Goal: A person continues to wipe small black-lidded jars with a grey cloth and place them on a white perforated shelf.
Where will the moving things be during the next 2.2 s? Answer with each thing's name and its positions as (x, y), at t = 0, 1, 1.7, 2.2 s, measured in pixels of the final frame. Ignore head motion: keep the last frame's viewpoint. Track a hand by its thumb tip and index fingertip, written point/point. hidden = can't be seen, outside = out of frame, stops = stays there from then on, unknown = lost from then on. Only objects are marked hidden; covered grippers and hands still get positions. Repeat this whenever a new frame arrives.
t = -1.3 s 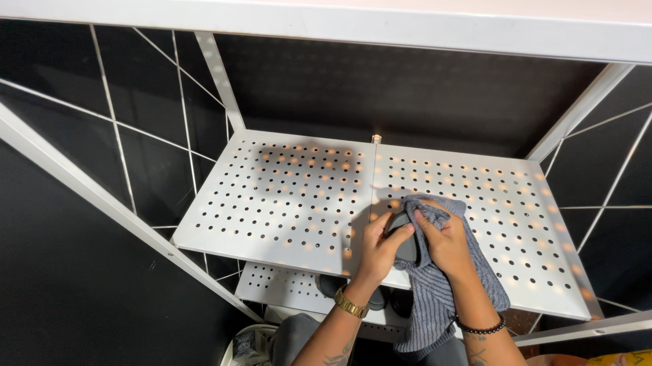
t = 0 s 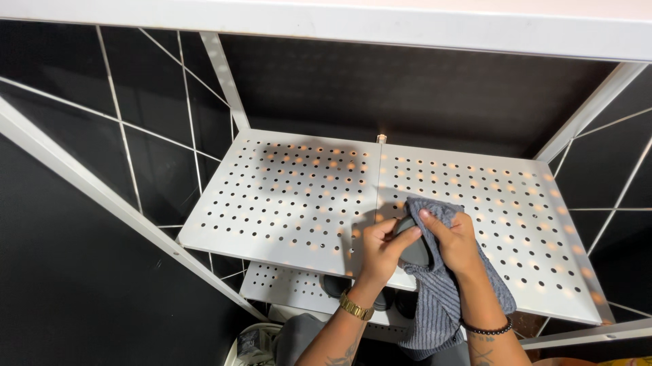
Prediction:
small dark grey jar: (413, 242) (410, 232) (408, 207) (421, 221)
grey ribbed cloth: (448, 281) (448, 275) (456, 259) (447, 267)
left hand: (419, 236)/(411, 242) (422, 235)/(412, 220) (387, 213)/(409, 206) (415, 233)/(417, 208)
right hand: (422, 218)/(424, 235) (422, 213)/(416, 206) (406, 220)/(423, 185) (453, 196)/(441, 205)

